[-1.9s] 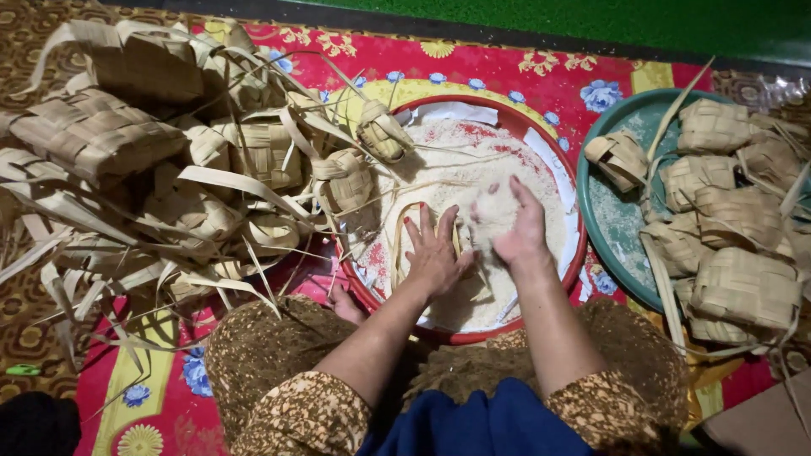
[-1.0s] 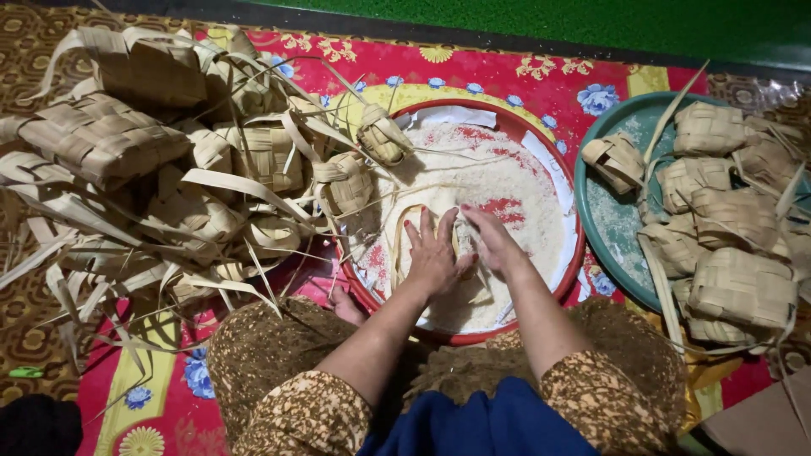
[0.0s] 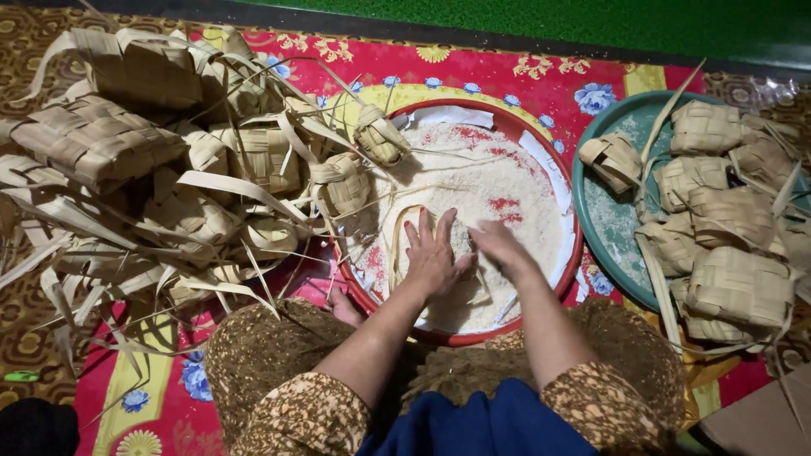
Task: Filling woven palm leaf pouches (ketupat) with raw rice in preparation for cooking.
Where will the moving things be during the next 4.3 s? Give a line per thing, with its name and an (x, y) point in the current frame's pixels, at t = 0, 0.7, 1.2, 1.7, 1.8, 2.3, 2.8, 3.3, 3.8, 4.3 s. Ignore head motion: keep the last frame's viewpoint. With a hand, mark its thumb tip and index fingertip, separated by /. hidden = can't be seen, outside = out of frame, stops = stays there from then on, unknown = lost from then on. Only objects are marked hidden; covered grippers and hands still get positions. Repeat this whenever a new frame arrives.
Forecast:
small woven palm leaf pouch: (460, 243) (458, 255) (456, 234) (459, 237) (460, 239) (456, 226) (455, 228) (466, 216) (458, 218) (449, 219)
left hand: (476, 258)/(454, 213) (479, 272)/(449, 209) (463, 273)/(446, 203) (468, 274)/(451, 210) (469, 277)/(450, 212) (470, 258)/(444, 212) (467, 267)/(440, 206) (480, 238)/(441, 187) (451, 208)/(435, 198) (425, 206)/(421, 198)
right hand: (462, 233)/(476, 231) (446, 250)/(448, 244) (446, 267)/(457, 244) (465, 233)/(460, 204) (484, 205)/(487, 190) (453, 249)/(467, 221) (449, 266)/(455, 226) (461, 233)/(472, 203) (458, 239)/(473, 200) (441, 242)/(456, 195)

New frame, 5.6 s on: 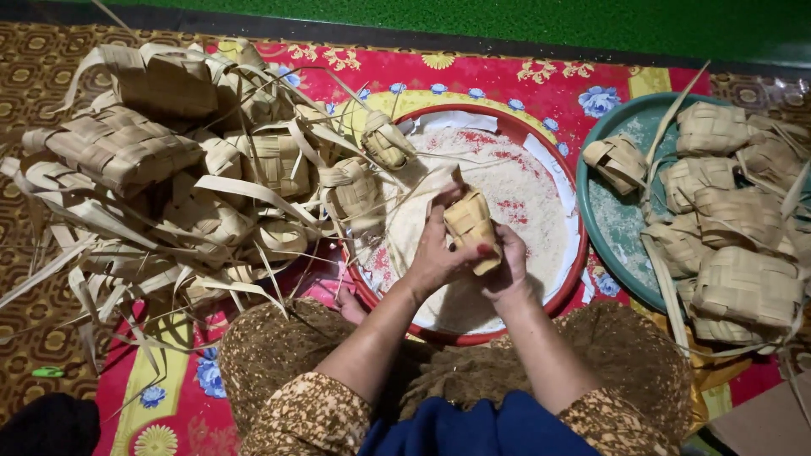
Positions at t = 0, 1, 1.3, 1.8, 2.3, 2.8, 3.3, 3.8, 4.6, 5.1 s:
small woven palm leaf pouch: (471, 229) (479, 231) (463, 222) (480, 174) (437, 134) (436, 132) (436, 132) (440, 133) (493, 241) (486, 234)
left hand: (494, 250)/(463, 189) (502, 269)/(481, 190) (498, 255)/(447, 187) (486, 284)/(466, 230) (472, 265)/(460, 221) (484, 263)/(479, 222) (467, 245)/(466, 209) (461, 229)/(455, 196) (482, 254)/(470, 225) (465, 235)/(464, 238)
right hand: (493, 227)/(482, 221) (480, 226)/(462, 230) (478, 203)/(478, 196) (481, 184)/(498, 147) (450, 161)/(437, 107) (628, 255)/(630, 228) (505, 220)/(497, 201) (451, 121)/(451, 125) (528, 224)/(517, 228) (537, 223)/(523, 231)

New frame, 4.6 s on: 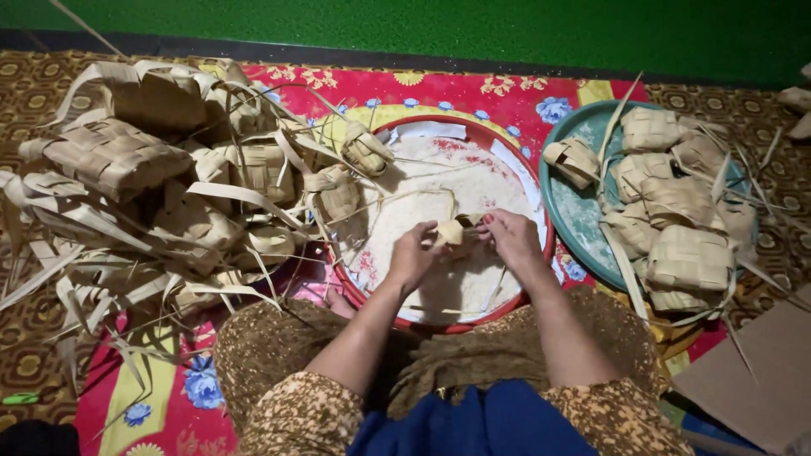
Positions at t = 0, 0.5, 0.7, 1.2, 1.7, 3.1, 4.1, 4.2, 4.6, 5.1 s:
small woven palm leaf pouch: (457, 237) (449, 230) (448, 231) (439, 234) (445, 255) (443, 255) (401, 133) stops
large woven palm leaf pouch: (688, 260) (688, 260) (688, 260) (688, 260) (688, 260) (688, 260) (688, 260) (688, 260) (705, 241) (738, 257)
left hand: (448, 251)/(435, 224) (429, 231)/(429, 234) (444, 226)/(446, 228) (446, 219)/(446, 201) (458, 250)/(454, 218) (439, 234)/(434, 232) (431, 211)/(416, 186) (432, 213)/(419, 188) (444, 233)/(437, 210) (468, 250)/(465, 225)
right hand: (487, 219)/(478, 223) (495, 217)/(484, 225) (466, 239)/(465, 249) (455, 231)/(463, 241) (454, 226)/(456, 233) (437, 222)/(441, 222) (421, 147)/(415, 120) (462, 179)/(455, 156) (675, 237)/(692, 213) (709, 270)/(775, 231)

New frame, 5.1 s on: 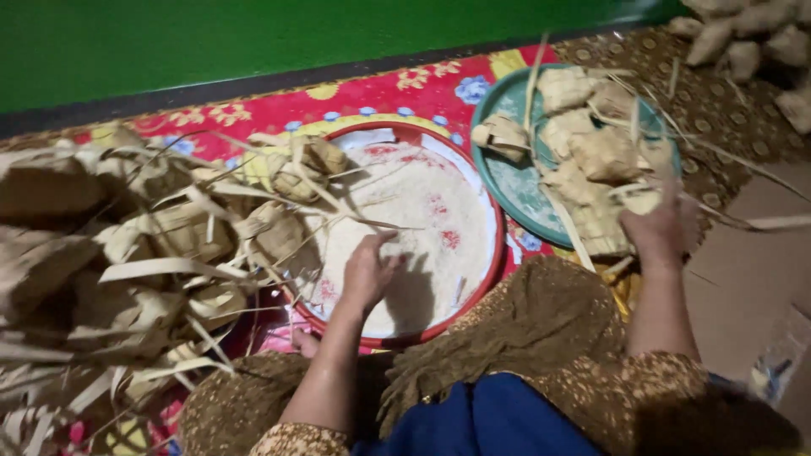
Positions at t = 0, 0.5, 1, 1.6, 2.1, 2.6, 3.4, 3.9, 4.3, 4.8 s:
large woven palm leaf pouch: (641, 203) (634, 187) (656, 195) (398, 210) (357, 241) (381, 240) (394, 256) (417, 320) (415, 317) (408, 293)
left hand: (404, 259)/(394, 235) (402, 259)/(390, 236) (410, 266)/(405, 240) (406, 242)/(362, 193) (388, 262)/(340, 210) (402, 267)/(355, 219) (354, 262)/(391, 225) (380, 258)/(372, 257) (423, 295)/(382, 262) (412, 300)/(372, 258)
right hand: (624, 219)/(667, 169) (604, 197)/(657, 161) (659, 205)/(676, 185) (434, 195)/(422, 187) (409, 231)/(402, 208) (370, 262)/(382, 215) (427, 234)/(402, 203) (416, 233)/(410, 220) (422, 230)/(420, 218) (407, 236)/(400, 224)

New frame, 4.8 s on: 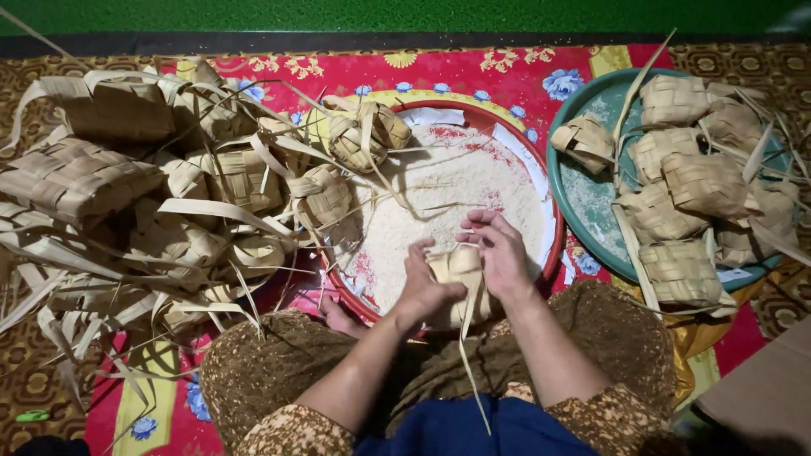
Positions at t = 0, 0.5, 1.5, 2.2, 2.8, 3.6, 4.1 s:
large woven palm leaf pouch: (461, 284) (444, 254) (455, 248) (460, 255) (457, 249) (456, 252) (455, 256)
left hand: (468, 293)/(435, 241) (446, 227)/(436, 217) (471, 279)/(447, 208) (480, 285)/(468, 220) (483, 281)/(460, 210) (456, 293)/(453, 213) (460, 295)/(452, 210)
right hand: (476, 227)/(472, 213) (448, 244)/(445, 211) (467, 234)/(461, 218) (466, 222)/(466, 214) (463, 217)/(457, 207) (458, 250)/(451, 215) (459, 232)/(453, 222)

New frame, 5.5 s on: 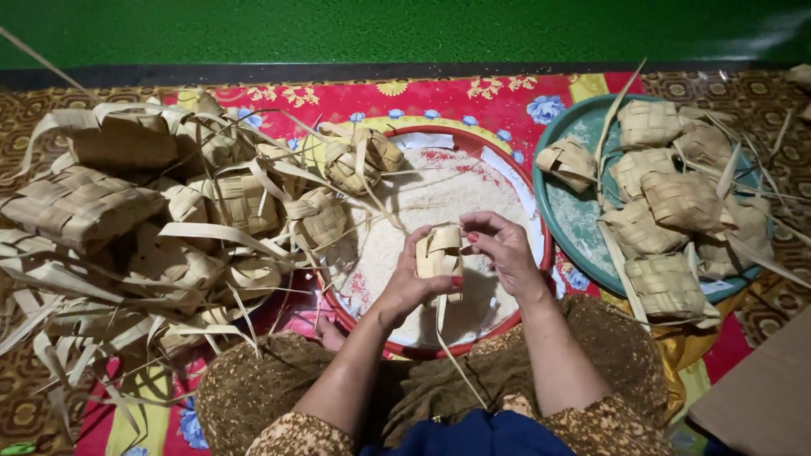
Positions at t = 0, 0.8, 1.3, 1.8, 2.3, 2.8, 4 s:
large woven palm leaf pouch: (440, 257) (433, 256) (433, 258) (432, 268) (428, 261) (436, 259) (401, 247)
left hand: (480, 283)/(443, 223) (460, 292)/(423, 234) (461, 293)/(418, 231) (455, 255)/(420, 232) (460, 279)/(422, 232) (455, 282)/(425, 229) (424, 264)/(387, 229)
right hand: (465, 234)/(462, 218) (446, 250)/(442, 223) (451, 241)/(443, 220) (442, 250)/(433, 227) (439, 253)/(432, 232) (448, 242)/(437, 223) (446, 260)/(467, 242)

